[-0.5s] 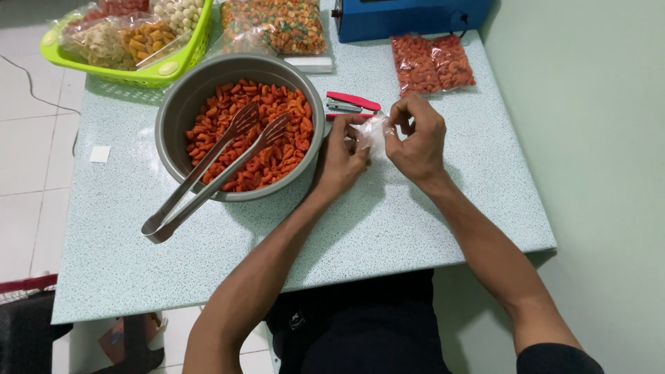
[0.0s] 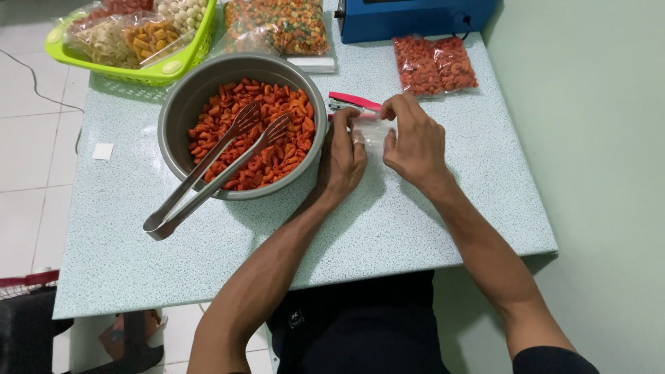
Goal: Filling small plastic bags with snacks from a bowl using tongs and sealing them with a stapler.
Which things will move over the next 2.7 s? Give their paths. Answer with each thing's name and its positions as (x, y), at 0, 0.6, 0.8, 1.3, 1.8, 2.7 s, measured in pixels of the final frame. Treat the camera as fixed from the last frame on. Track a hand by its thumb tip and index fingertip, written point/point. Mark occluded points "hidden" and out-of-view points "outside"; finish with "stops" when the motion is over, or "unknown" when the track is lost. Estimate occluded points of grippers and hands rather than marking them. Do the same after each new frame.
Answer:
left hand: (360, 129)/(361, 115) (367, 139)/(361, 136) (366, 135)/(363, 128) (362, 134)/(362, 133) (372, 138)/(367, 121) (374, 140)/(369, 127)
right hand: (396, 134)/(384, 119) (386, 128)/(381, 121) (394, 124)/(386, 116) (382, 134)/(383, 114) (390, 120)/(390, 111) (390, 129)/(379, 111)

